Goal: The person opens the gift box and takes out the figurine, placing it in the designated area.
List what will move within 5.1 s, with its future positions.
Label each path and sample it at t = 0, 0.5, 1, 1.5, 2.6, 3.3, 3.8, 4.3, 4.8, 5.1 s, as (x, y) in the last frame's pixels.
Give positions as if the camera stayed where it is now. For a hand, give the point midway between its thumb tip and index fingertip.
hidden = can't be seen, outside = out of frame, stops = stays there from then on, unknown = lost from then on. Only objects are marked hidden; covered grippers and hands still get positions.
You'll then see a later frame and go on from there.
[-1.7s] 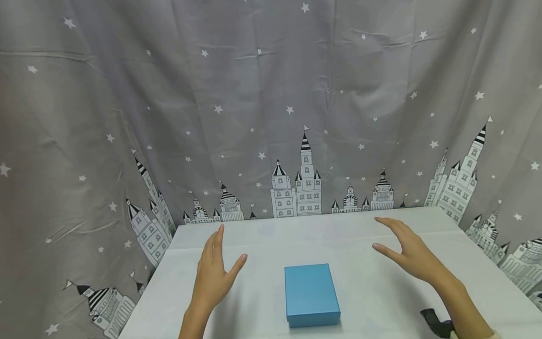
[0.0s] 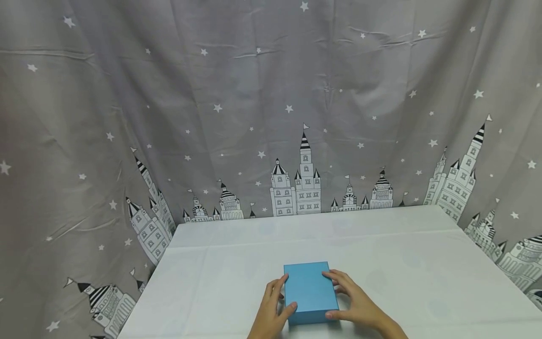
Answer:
blue gift box lid: (310, 287) (310, 287) (310, 287) (309, 287) (309, 280) (297, 266) (291, 263) (289, 264) (281, 258) (275, 257)
left hand: (277, 285) (278, 283) (279, 282) (279, 281) (278, 276) (265, 264) (257, 262) (254, 263) (255, 263) (245, 260)
right hand: (309, 289) (308, 289) (308, 289) (308, 284) (308, 277) (295, 261) (296, 255) (293, 256) (290, 254) (281, 257)

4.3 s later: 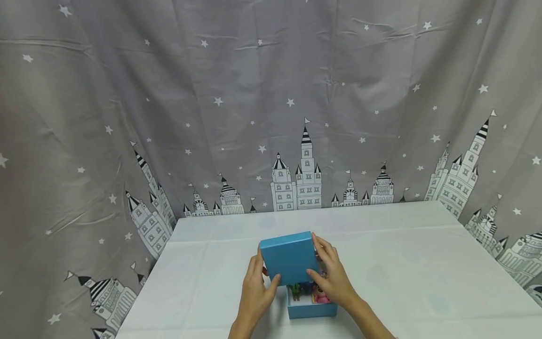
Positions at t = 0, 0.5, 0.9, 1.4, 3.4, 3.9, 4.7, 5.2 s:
blue gift box lid: (290, 259) (282, 254) (275, 252) (271, 253) (234, 289) stops
left hand: (255, 258) (256, 258) (245, 255) (240, 260) (208, 297) (208, 295) (207, 273) (248, 260)
right hand: (294, 251) (291, 249) (281, 253) (278, 257) (236, 298) unknown

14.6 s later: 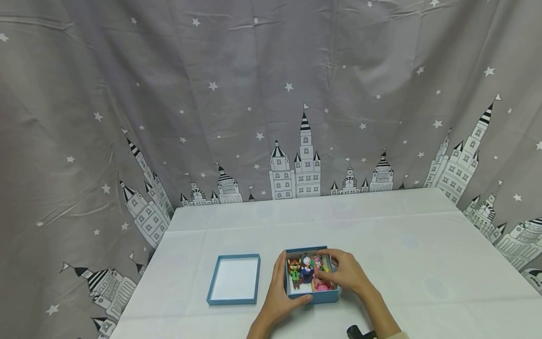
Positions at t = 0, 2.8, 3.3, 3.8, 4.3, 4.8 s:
small pink and green figurine: (318, 262) hidden (357, 260) stops

